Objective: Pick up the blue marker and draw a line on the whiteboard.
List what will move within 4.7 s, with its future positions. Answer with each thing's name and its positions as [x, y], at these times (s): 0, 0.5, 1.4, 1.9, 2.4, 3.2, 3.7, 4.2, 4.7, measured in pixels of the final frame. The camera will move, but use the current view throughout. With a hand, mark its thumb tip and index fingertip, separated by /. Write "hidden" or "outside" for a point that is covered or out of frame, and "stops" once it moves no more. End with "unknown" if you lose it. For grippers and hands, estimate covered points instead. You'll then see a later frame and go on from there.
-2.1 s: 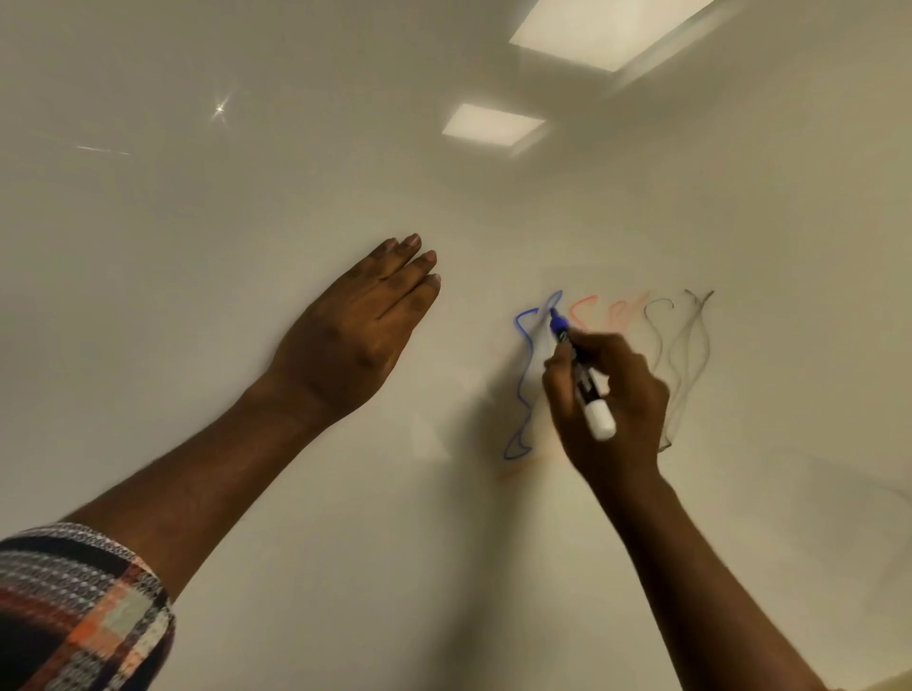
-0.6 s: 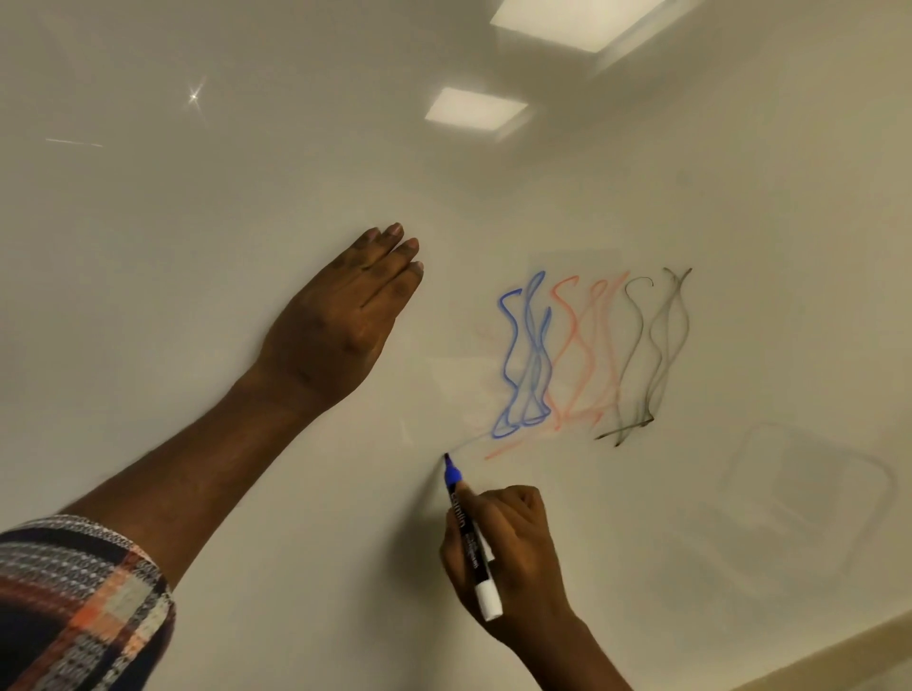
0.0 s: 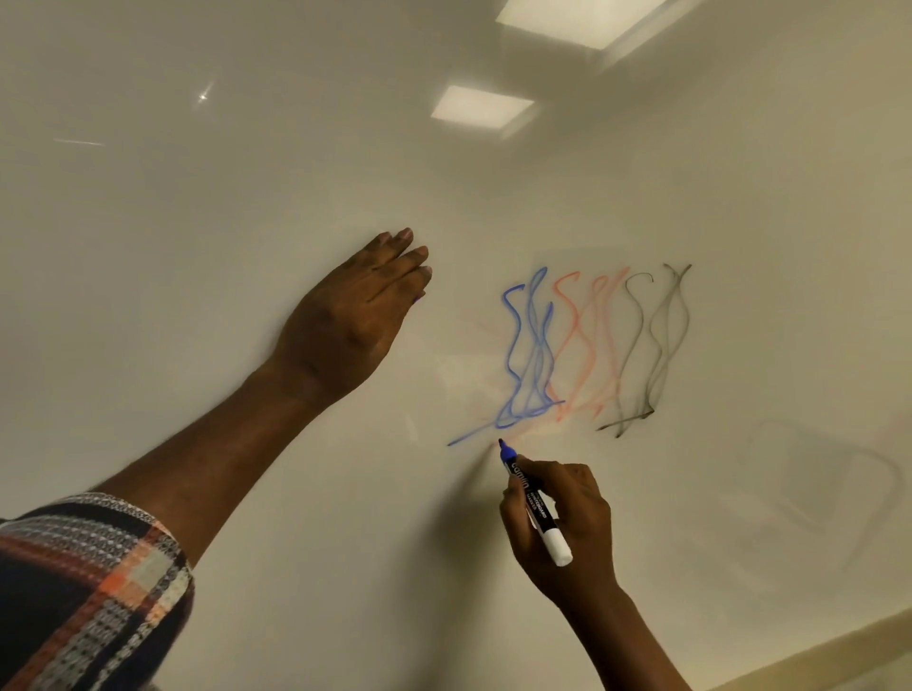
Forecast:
blue marker with black label: [536, 506] [444, 537] [350, 559] [336, 584] outside outside outside outside outside
left hand: [404, 280]/[415, 256] [332, 394]/[346, 360] [313, 450]/[346, 448] [283, 493]/[319, 485] [142, 630]/[153, 637] outside outside outside outside
right hand: [516, 485]/[515, 472] [424, 499]/[424, 468] [337, 537]/[330, 488] [323, 557]/[309, 518] [242, 676]/[240, 668] outside outside outside outside

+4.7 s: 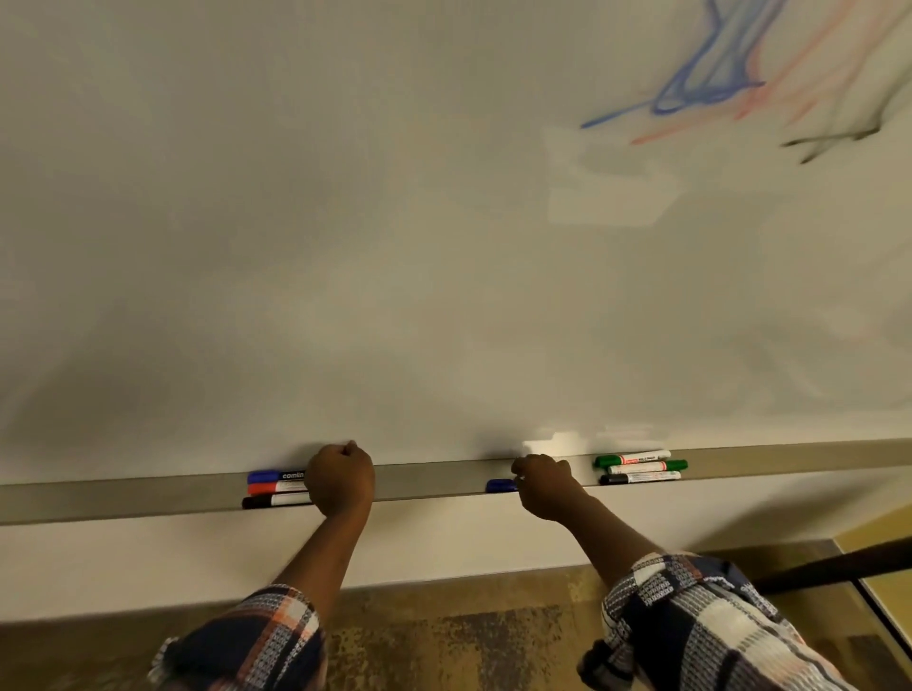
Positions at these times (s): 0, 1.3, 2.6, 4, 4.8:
blue marker with white barrel: [513, 486] [612, 266] outside outside outside
left hand: [349, 441]/[355, 456] [525, 268]/[539, 258] outside outside outside
right hand: [522, 482]/[516, 476] [531, 287]/[530, 278] [566, 12]/outside outside outside

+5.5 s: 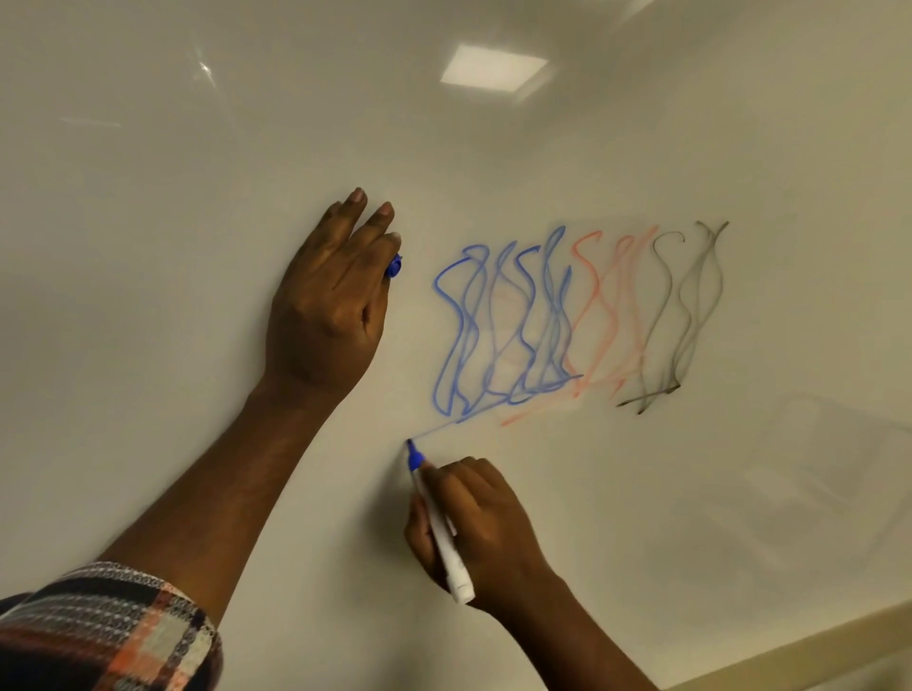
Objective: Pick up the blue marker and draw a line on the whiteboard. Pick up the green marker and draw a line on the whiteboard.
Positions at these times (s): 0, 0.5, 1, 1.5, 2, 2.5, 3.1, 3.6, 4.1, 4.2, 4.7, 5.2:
blue marker with white barrel: [439, 524] [488, 495] [414, 532] [306, 597] [280, 596] [239, 679] outside outside outside stops
left hand: [374, 245]/[380, 222] [363, 253]/[382, 231] [296, 330]/[298, 294] [263, 429]/[287, 406] [248, 460]/[286, 462] [197, 611]/[218, 606] outside outside outside outside outside outside
right hand: [422, 488]/[426, 475] [475, 463]/[476, 475] [392, 496]/[410, 462] [278, 572]/[294, 514] [259, 577]/[270, 524] [211, 679]/[210, 640] outside outside outside outside outside outside

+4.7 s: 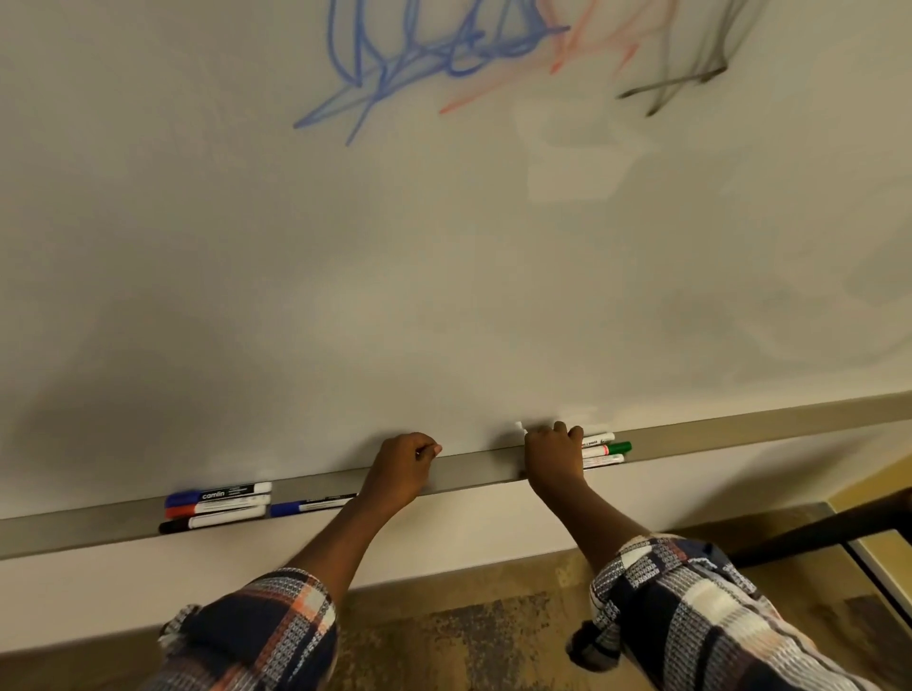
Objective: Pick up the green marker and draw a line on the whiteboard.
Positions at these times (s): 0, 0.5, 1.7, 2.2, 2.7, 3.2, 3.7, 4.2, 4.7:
green marker with white barrel and red print: [587, 440] [554, 448] [251, 223] [215, 105] [259, 80] outside [257, 103] [342, 102] [351, 96]
left hand: [433, 446]/[435, 454] [432, 445]/[435, 446] [104, 130]/[164, 139] outside outside outside outside outside outside
right hand: [543, 453]/[533, 446] [528, 482]/[513, 470] [199, 234]/[205, 212] [103, 71]/[119, 31] [160, 48]/outside outside [200, 107]/[168, 7] [239, 63]/outside [259, 85]/outside

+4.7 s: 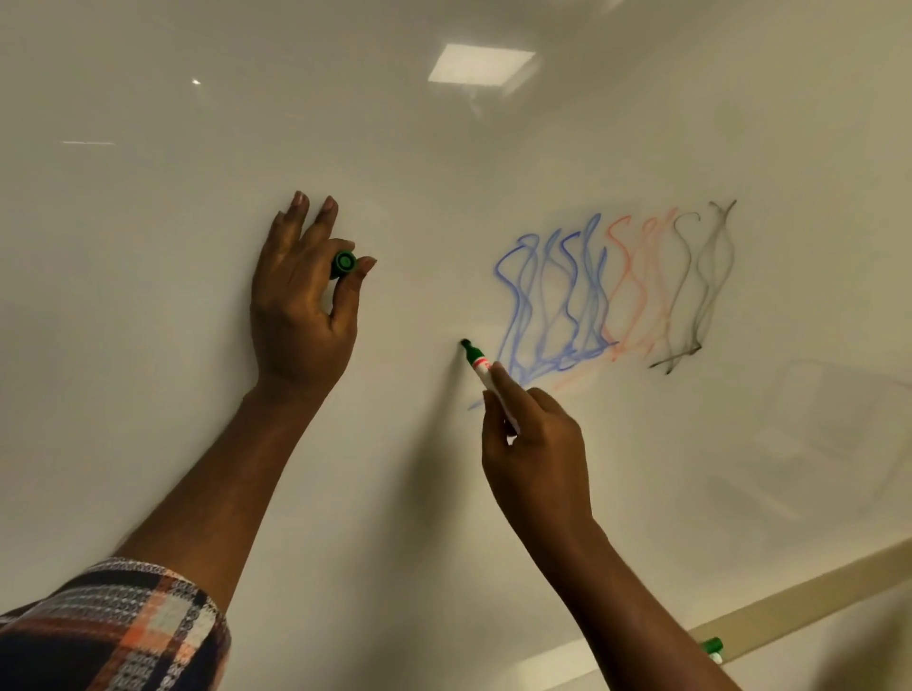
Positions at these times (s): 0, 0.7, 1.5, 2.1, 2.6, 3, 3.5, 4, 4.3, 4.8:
green marker with white barrel and red print: [492, 383] [596, 462] [751, 454] [900, 515] outside outside hidden hidden hidden hidden
green marker with white barrel: [708, 648] [708, 648] [708, 648] [708, 648] [708, 648] [708, 648] [708, 648] [708, 648] [707, 645] [689, 623]
left hand: [360, 249]/[338, 228] [509, 369]/[505, 355] [709, 398]/[714, 401] [862, 458]/[881, 459] outside outside outside [786, 685]/outside [714, 658]/[720, 667] [640, 625]/[649, 637]
right hand: [489, 401]/[488, 358] [600, 473]/[590, 430] [769, 469]/[759, 431] [902, 517]/[904, 488] outside outside outside [821, 658]/[808, 650] [743, 657]/[702, 631] [735, 631]/[699, 618]

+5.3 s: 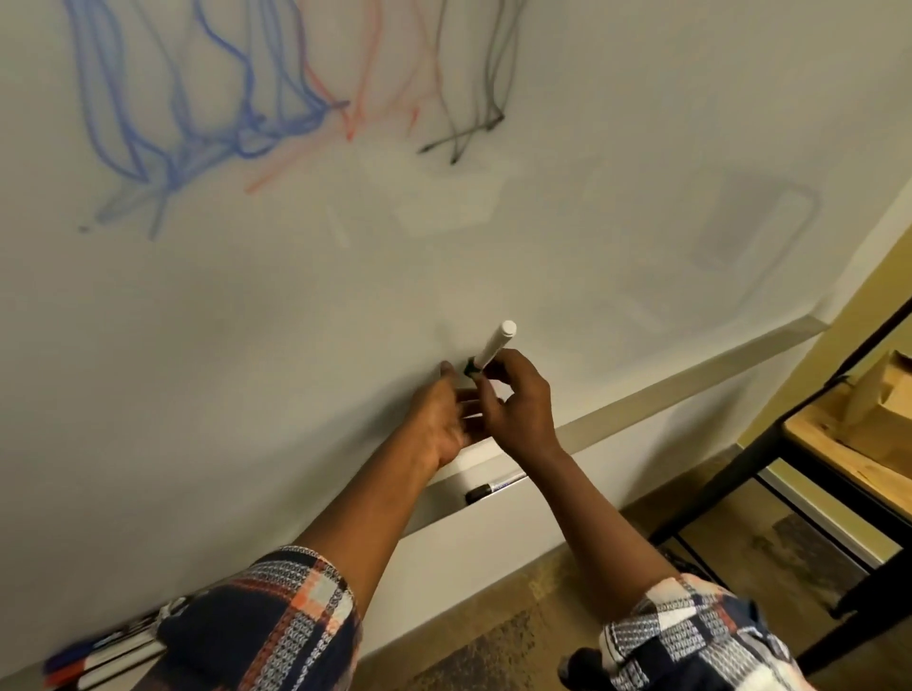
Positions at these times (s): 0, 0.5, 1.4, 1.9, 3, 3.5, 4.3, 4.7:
green marker with white barrel: [492, 349] [352, 309] outside outside outside outside outside [64, 222]
left hand: [450, 365]/[486, 384] [373, 273]/[382, 294] outside outside outside outside outside outside
right hand: [480, 376]/[478, 363] [361, 306]/[354, 277] outside outside outside outside outside outside/[30, 207]

